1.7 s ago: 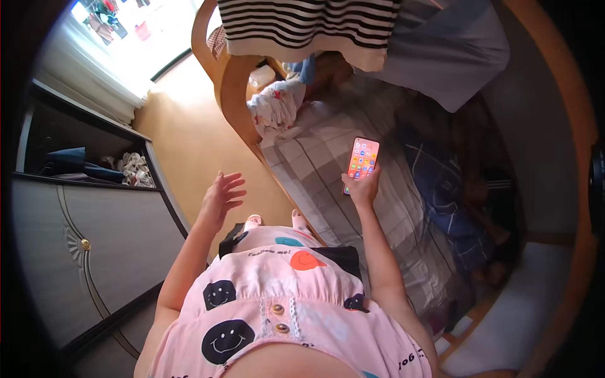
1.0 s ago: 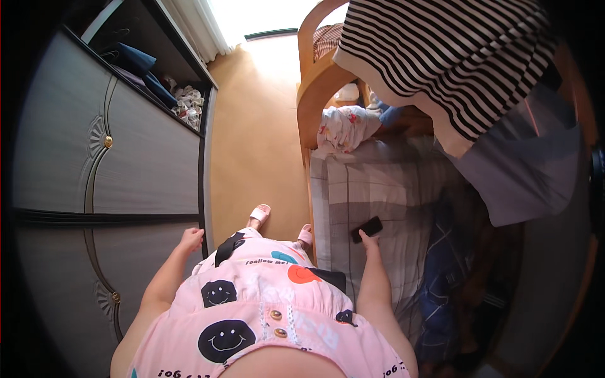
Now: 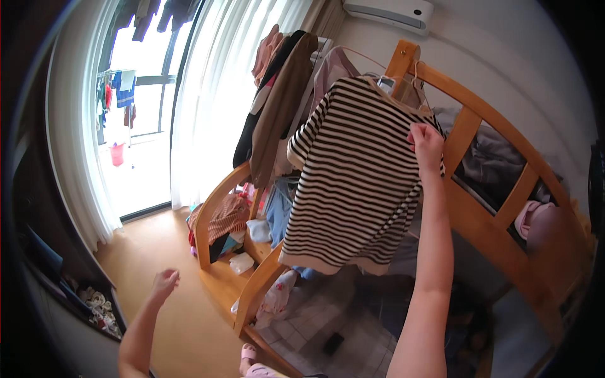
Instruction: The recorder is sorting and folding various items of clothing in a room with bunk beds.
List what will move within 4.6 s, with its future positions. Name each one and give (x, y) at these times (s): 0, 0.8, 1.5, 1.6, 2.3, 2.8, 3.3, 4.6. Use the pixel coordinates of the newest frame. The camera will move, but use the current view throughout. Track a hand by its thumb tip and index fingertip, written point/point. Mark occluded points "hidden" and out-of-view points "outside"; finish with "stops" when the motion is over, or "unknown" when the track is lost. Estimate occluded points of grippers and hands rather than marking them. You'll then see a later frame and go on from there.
black and white striped shirt: (354, 175) (352, 170) (238, 282) (250, 268) (278, 248) (229, 259) (213, 249) (205, 279)
pale pink hanger: (391, 87) (312, 125) (240, 169) (250, 173) (265, 165) (430, 184) (410, 245) (270, 204)
pink wire hanger: (419, 94) (419, 94) (419, 94) (419, 94) (419, 94) (419, 94) (419, 94) (246, 184)
light gray-blue underwear: (400, 242) (400, 242) (400, 242) (400, 242) (400, 242) (400, 242) (400, 242) (249, 282)
left hand: (177, 272)/(178, 274) (242, 188)/(247, 189) (250, 169)/(258, 169) (254, 166)/(258, 167) (234, 167)/(244, 167) (225, 198)/(230, 207) (237, 187)/(242, 200) (206, 229)/(204, 230)
right hand: (414, 124)/(411, 130) (432, 44)/(426, 44) (235, 172)/(229, 187) (252, 177)/(249, 194) (286, 187)/(283, 185) (470, 236)/(471, 219) (454, 262)/(449, 265) (251, 211)/(256, 208)

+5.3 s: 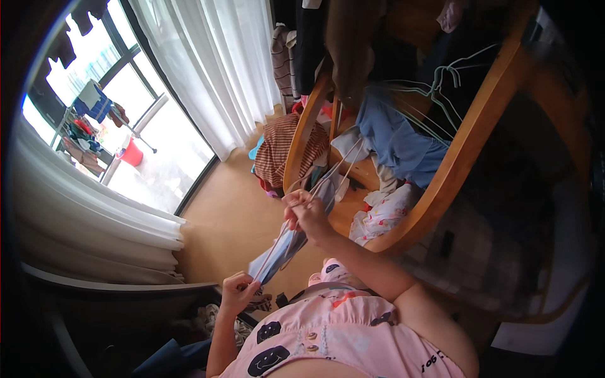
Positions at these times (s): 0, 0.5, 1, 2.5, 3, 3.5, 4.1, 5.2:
black and white striped shirt: (259, 301) (287, 244) (224, 195) (264, 246) (250, 205) (289, 208) (293, 208) (262, 204)
pale pink hanger: (312, 198) (311, 181) (317, 180) (361, 220) (343, 210) stops
pink wire hanger: (293, 227) (307, 196) (319, 188) (362, 224) (345, 212) stops
light gray-blue underwear: (288, 238) (295, 201) (248, 207) (282, 229) (268, 206) (298, 194) (295, 198) (276, 192)
blue underwear: (397, 142) (397, 142) (397, 142) (397, 142) (397, 142) (397, 142) (385, 125) (357, 194)
bunch of green hangers: (425, 104) (425, 104) (425, 104) (425, 104) (425, 104) (436, 105) (407, 91) (395, 157)
left hand: (258, 281)/(253, 284) (279, 245)/(272, 250) (209, 207)/(196, 218) (247, 235)/(237, 241) (255, 220)/(244, 229) (281, 196)/(269, 208) (285, 193)/(275, 205) (308, 212)/(307, 207)
right hand: (288, 200)/(286, 201) (319, 152)/(310, 157) (345, 150)/(336, 147) (361, 222)/(364, 223) (370, 174)/(369, 173) (430, 85)/(429, 87) (418, 77)/(412, 76) (403, 137)/(394, 136)

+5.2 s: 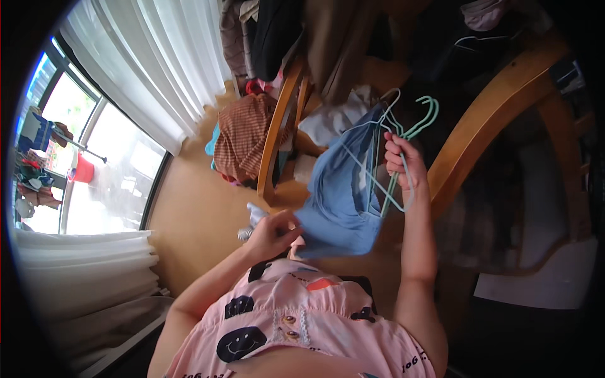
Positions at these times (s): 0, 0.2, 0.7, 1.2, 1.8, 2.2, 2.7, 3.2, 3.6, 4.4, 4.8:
black and white striped shirt: (245, 233) (265, 234) (304, 245) (220, 234) (196, 256) (248, 247) (246, 243) (232, 252) (261, 247) (252, 231) (246, 225)
light gray-blue underwear: (256, 214) (286, 219) hidden hidden (212, 241) (287, 263) (271, 249) (255, 234) (277, 236) (280, 243) (270, 229)
blue underwear: (342, 194) (349, 204) (359, 233) (299, 225) (230, 234) (315, 249) (283, 248) (271, 231) (291, 229) (273, 237) (254, 230)
bunch of green hangers: (389, 161) (393, 185) (392, 218) (355, 252) (313, 240) (279, 235) (290, 238) (302, 233) (295, 219) (325, 238) (321, 202)
left hand: (300, 234)/(296, 227) (341, 263)/(350, 231) (303, 282)/(306, 280) (246, 253)/(243, 249) (269, 259)/(256, 264) (282, 239)/(292, 248) (286, 243)/(287, 258) (279, 240)/(282, 257) (299, 247)/(301, 259) (266, 240)/(261, 252) (254, 238)/(251, 250)
right hand: (396, 135)/(387, 135) (411, 160)/(403, 158) (414, 195)/(410, 190) (365, 249)/(358, 252) (334, 254)/(331, 259) (297, 264)/(295, 265) (305, 249)/(303, 249) (318, 246)/(316, 249) (302, 241)/(306, 241) (316, 224)/(316, 227) (332, 198)/(332, 196)

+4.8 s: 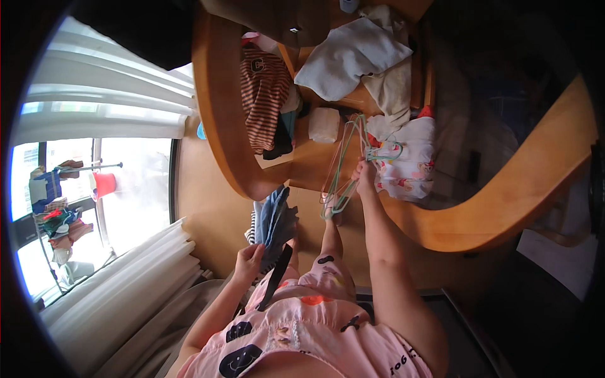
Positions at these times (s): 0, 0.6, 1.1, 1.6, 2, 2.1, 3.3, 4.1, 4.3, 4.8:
black and white striped shirt: (252, 230) (231, 251) (207, 275) (171, 309) (183, 307) (180, 308) (409, 313) (463, 225) (436, 184) (401, 231)
light gray-blue underwear: (282, 229) (302, 240) (221, 269) (207, 330) (193, 308) (185, 296) (424, 307) (423, 262) (422, 255) (421, 239)
blue underwear: (271, 217) (289, 232) (239, 267) (220, 294) (238, 283) (242, 292) (449, 338) (503, 190) (476, 160) (454, 162)
left hand: (263, 245)/(264, 258) (275, 260)/(270, 263) (235, 306)/(226, 304) (168, 321)/(160, 320) (198, 297)/(193, 292) (243, 323)/(238, 317) (427, 332)/(443, 325) (487, 196)/(486, 187) (450, 195)/(446, 194) (412, 287)/(407, 287)
right hand: (361, 161)/(360, 159) (384, 167)/(388, 165) (270, 255)/(257, 243) (306, 254)/(309, 247) (299, 280)/(311, 288) (255, 313)/(264, 316) (463, 350)/(464, 348) (519, 215)/(523, 208) (481, 201)/(480, 196) (459, 202)/(454, 200)

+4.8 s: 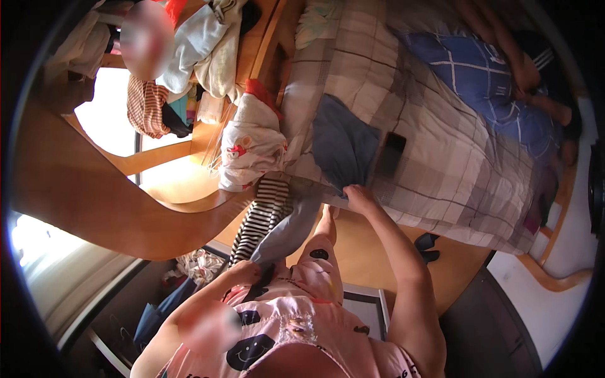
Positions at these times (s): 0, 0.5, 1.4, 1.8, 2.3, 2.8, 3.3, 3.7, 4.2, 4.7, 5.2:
black and white striped shirt: (262, 217) (257, 237) (186, 322) (162, 324) (141, 344) (160, 349) (149, 321) (156, 295) (160, 290) (165, 285) hidden
light gray-blue underwear: (288, 232) (285, 233) (182, 296) (150, 304) (137, 315) (152, 312) (122, 288) (162, 284) (170, 282) (139, 266) (167, 307)
blue underwear: (343, 145) (340, 138) (322, 157) stops
left hand: (259, 279)/(258, 278) (272, 278)/(270, 277) (158, 316)/(153, 308) (153, 314)/(152, 312) (126, 334)/(123, 328) (150, 342)/(147, 342) (142, 316)/(137, 315) (166, 319)/(165, 319) (161, 295)/(162, 295) (164, 288)/(169, 282) (157, 275)/(158, 270)
right hand: (352, 197)/(346, 194) (367, 143)/(367, 135) (200, 266)/(192, 263) (127, 276)/(127, 275) (140, 293)/(138, 292) (142, 251)/(139, 243) (106, 245)/(98, 249) (181, 278)/(182, 272) (173, 287)/(185, 280) (141, 268)/(140, 264) (183, 342)/(178, 337)

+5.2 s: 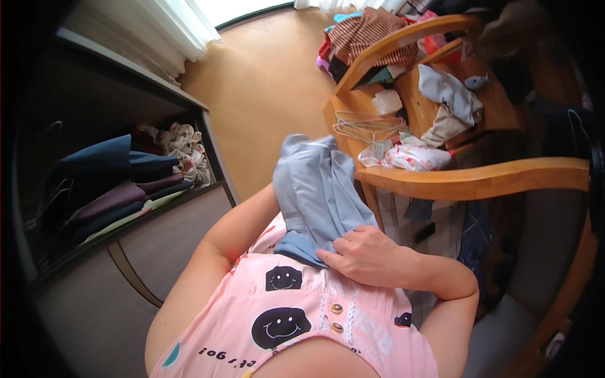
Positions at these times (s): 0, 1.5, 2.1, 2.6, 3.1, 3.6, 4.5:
black and white striped shirt: hidden (414, 227) (403, 215) (389, 201) (363, 171) (375, 192) (451, 214)
light gray-blue underwear: (317, 198) (431, 203) hidden hidden hidden hidden hidden
left hand: (335, 156)/(346, 155) (414, 225)/(408, 231) (441, 182)/(438, 181) (317, 180)/(317, 172) (268, 151)/(277, 146) (277, 157)/(278, 158) (338, 175)/(333, 152)
right hand: (345, 263)/(327, 253) (432, 216)/(444, 211) (391, 218)/(392, 193) (439, 164)/(437, 168) (452, 123)/(452, 120) (432, 170)/(429, 162) (476, 181)/(467, 173)

